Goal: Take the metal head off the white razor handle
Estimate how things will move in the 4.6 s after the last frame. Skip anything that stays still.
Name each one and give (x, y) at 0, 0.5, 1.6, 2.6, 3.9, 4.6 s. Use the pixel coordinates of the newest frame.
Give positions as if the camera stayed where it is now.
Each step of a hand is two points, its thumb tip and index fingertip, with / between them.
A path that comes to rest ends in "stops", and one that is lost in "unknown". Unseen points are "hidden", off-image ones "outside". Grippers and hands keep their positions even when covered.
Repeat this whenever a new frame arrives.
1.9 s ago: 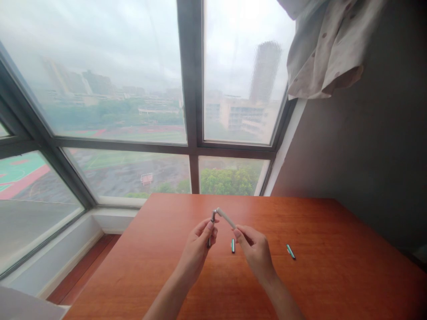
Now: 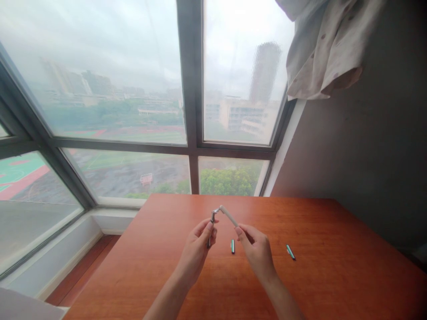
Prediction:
right hand: (238, 230)/(233, 229) (238, 230)/(233, 229) (238, 229)/(233, 230) (239, 230)/(233, 232) (243, 231)/(238, 237) (242, 232)/(238, 235)

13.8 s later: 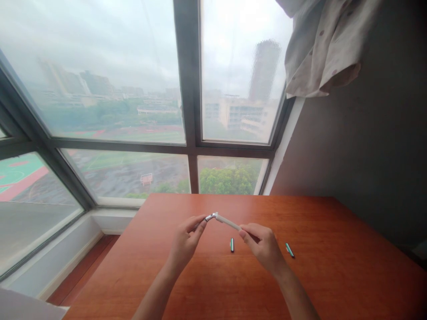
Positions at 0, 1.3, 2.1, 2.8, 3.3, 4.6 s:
left hand: (206, 224)/(210, 218) (212, 225)/(215, 217) (214, 225)/(217, 218) (215, 224)/(219, 224) stops
right hand: (242, 231)/(240, 239) (244, 226)/(240, 226) stops

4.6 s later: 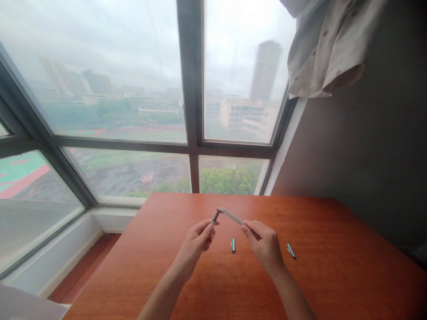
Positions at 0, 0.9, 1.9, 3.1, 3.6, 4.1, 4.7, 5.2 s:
right hand: (245, 227)/(241, 226) (244, 228)/(240, 228) (245, 227)/(240, 227) (243, 228)/(239, 231) stops

